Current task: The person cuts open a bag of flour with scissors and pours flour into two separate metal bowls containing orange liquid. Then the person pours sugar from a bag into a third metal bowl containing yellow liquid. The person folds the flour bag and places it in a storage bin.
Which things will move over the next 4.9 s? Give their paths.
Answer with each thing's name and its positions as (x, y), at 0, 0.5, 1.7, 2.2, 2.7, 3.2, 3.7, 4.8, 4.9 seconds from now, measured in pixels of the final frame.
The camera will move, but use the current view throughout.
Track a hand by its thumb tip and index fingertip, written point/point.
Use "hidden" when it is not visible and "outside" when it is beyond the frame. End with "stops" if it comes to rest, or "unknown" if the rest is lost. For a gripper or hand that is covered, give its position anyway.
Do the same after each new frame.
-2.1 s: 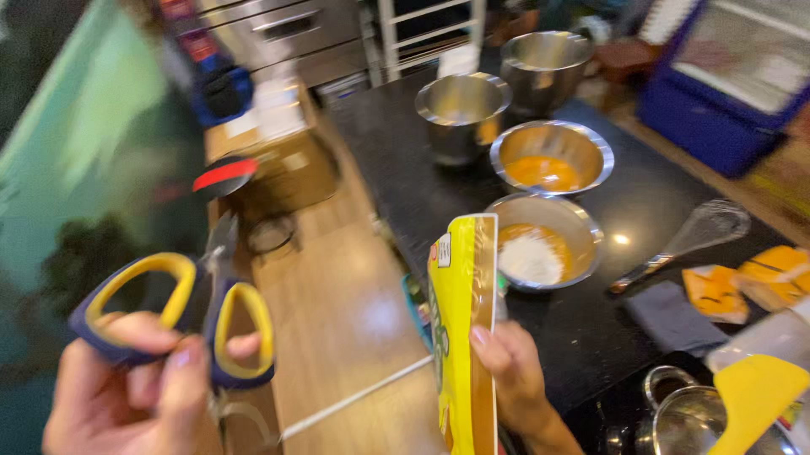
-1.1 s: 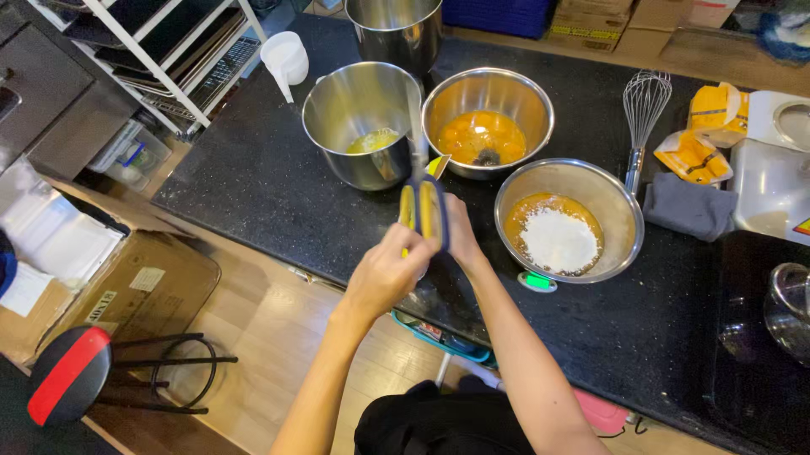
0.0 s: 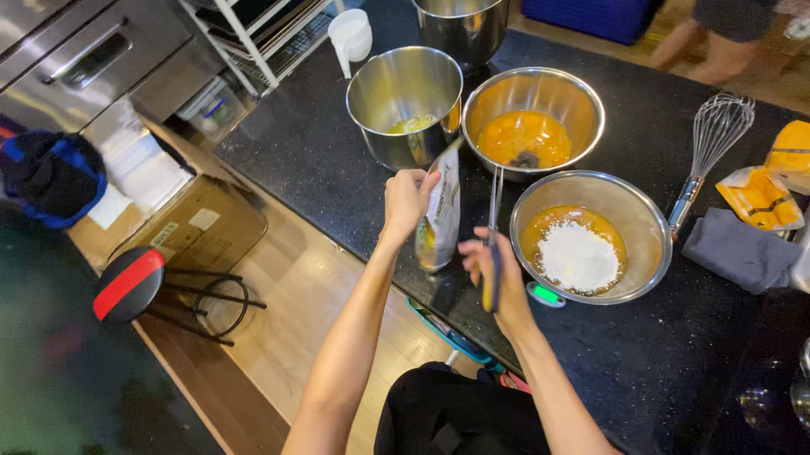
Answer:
blue and yellow scissors: (492, 246) (472, 260) (491, 321) (484, 309) (488, 304) (480, 291) (465, 270) (448, 239) (447, 234)
yellow flour bag: (440, 212) (453, 210) (449, 214) (445, 217) (442, 216) (444, 217) (442, 215) (424, 198) (424, 197)
left hand: (440, 172)/(430, 179) (426, 164)/(417, 180) (441, 242)/(431, 220) (440, 243)/(427, 221) (440, 246)/(440, 245) (443, 248)/(443, 248) (437, 247)/(437, 248) (425, 245)/(426, 245) (422, 247)/(424, 250)
right hand: (477, 252)/(478, 229) (468, 261)/(468, 249) (501, 322)/(467, 317) (485, 307)/(458, 299) (490, 304)/(463, 303) (483, 287)/(458, 290) (470, 264)/(445, 282) (445, 220)/(437, 251) (439, 215)/(436, 247)

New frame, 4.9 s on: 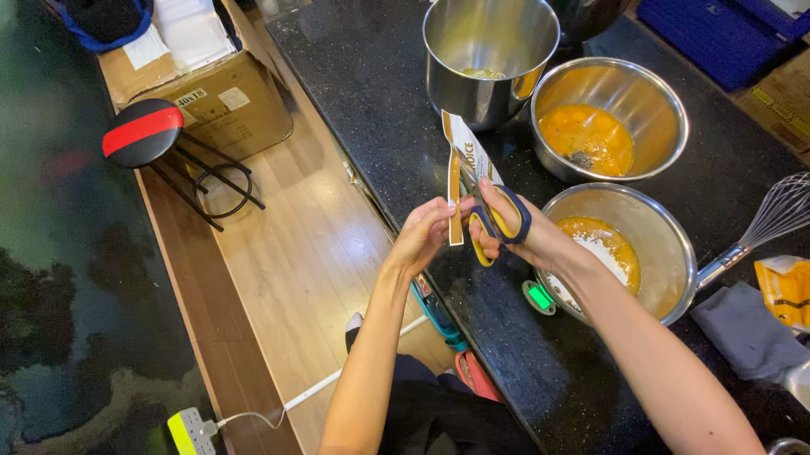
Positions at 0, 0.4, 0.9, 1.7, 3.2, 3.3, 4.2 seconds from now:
blue and yellow scissors: (482, 205) (478, 194) (478, 167) (471, 155) hidden (526, 203) (679, 398)
yellow flour bag: (472, 159) (470, 157) (490, 217) (485, 211) (485, 211) (485, 211) (517, 208)
narrow orange and white packaging strip: (454, 202) (448, 194) (448, 185) (448, 182) outside hidden hidden
left hand: (450, 208)/(450, 213) (444, 208)/(450, 209) (446, 208)/(457, 202) (449, 206)/(457, 203) outside outside (509, 186)/(509, 204)
right hand: (484, 181)/(465, 213) (477, 168)/(454, 201) (476, 133)/(455, 172) (477, 120)/(449, 156) unknown

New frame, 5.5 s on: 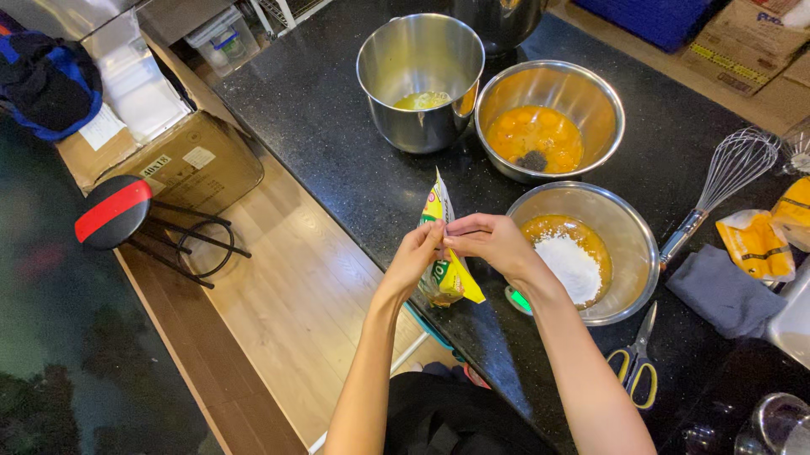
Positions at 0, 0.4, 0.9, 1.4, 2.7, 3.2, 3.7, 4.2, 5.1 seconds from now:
yellow flour bag: (444, 250) (444, 252) (444, 250) (445, 251) (453, 260) (428, 252) (435, 255) (446, 265) (439, 246)
left hand: (440, 225)/(454, 237) (439, 224)/(454, 235) (442, 232)/(451, 236) (441, 234)/(450, 237) (450, 239)/(445, 230) (426, 241)/(420, 244) (427, 241)/(424, 244) (426, 239)/(419, 244) (405, 235)/(402, 238)
right hand: (452, 243)/(448, 234) (453, 240)/(447, 235) (454, 241)/(448, 233) (458, 235)/(449, 230) (455, 230)/(460, 230) (428, 235)/(422, 236) (431, 234)/(433, 238) (465, 246)/(479, 248) (437, 294)/(447, 288)

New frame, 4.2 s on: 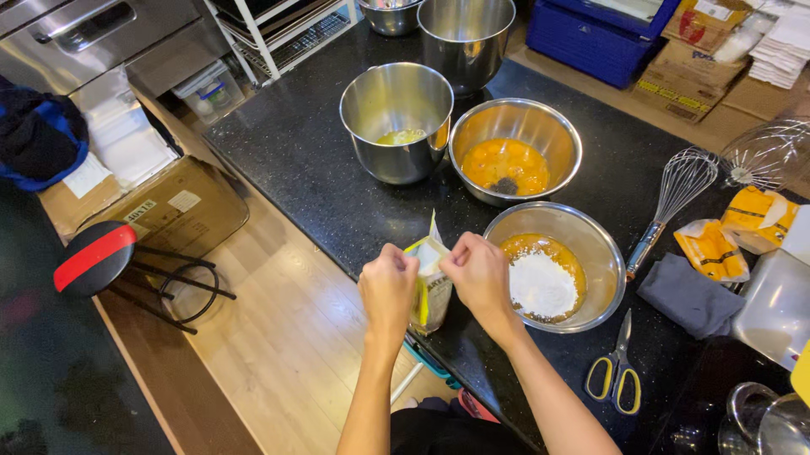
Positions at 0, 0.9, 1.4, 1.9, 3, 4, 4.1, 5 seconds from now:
yellow flour bag: (429, 278) (421, 262) (419, 272) (685, 407) (682, 316) (674, 315) (671, 319) (672, 323)
left hand: (409, 256)/(402, 261) (388, 254)/(386, 258) (379, 250)/(409, 249) (663, 422)/(661, 365) (680, 309)/(690, 296) (669, 299)/(689, 297) (668, 298)/(685, 298) (680, 314)/(688, 302)
right hand: (445, 260)/(458, 260) (423, 308)/(431, 301) (447, 299)/(456, 304) (782, 380)/(791, 396) (682, 238)/(700, 241) (668, 234)/(686, 240) (672, 233)/(689, 239) (711, 248)/(723, 261)

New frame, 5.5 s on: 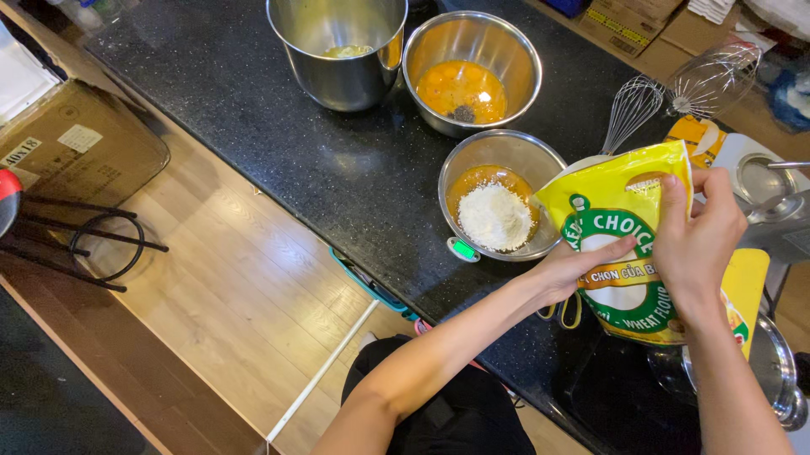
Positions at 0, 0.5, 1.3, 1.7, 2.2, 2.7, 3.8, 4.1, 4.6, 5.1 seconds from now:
left hand: (628, 248)/(634, 236) (610, 239)/(623, 236) (634, 255)/(638, 236) (629, 255)/(634, 236) (617, 247)/(628, 241) (624, 253)/(628, 229) (617, 253)/(627, 242) (629, 256)/(633, 235) (629, 261)/(633, 235) (622, 257)/(626, 236)
right hand: (674, 183)/(681, 200) (626, 171)/(640, 180) (683, 198)/(685, 215) (680, 194)/(682, 212) (633, 182)/(642, 185) (675, 195)/(676, 207) (645, 192)/(651, 202) (680, 200)/(680, 212) (684, 197)/(685, 210) (674, 204)/(672, 217)

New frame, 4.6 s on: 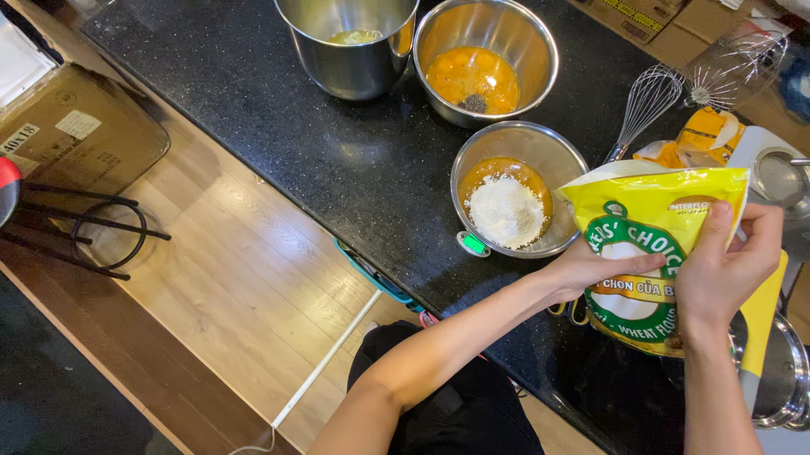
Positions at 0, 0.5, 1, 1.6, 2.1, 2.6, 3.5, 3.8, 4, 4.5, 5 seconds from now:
yellow flour bag: (640, 263) (637, 261) (630, 264) (632, 265) (672, 274) (708, 270) (751, 273) (764, 277) (779, 265) (775, 250) (763, 243)
metal bowl of egg yolks and white flour: (518, 190) (518, 190) (518, 190) (518, 190) (518, 190) (518, 190) (542, 206) (587, 186) (627, 143) (650, 104) (671, 90)
metal bowl of egg yolks and dark powder: (486, 61) (486, 61) (486, 61) (486, 61) (486, 61) (486, 61) (486, 61) (486, 61) (486, 61) (486, 61) (493, 75)
left hand: (656, 266)/(660, 238) (649, 262)/(652, 239) (641, 258)/(648, 245) (647, 264)/(652, 249) (684, 287)/(682, 243) (664, 206)/(673, 175) (487, 246)/(473, 229) (519, 230)/(524, 216) (554, 192)/(562, 181) (574, 157)/(578, 154) (460, 135)/(462, 135)
right hand: (723, 201)/(723, 215) (708, 208)/(705, 221) (675, 195)/(682, 205) (702, 208)/(702, 223) (783, 264)/(765, 274) outside outside outside outside outside outside

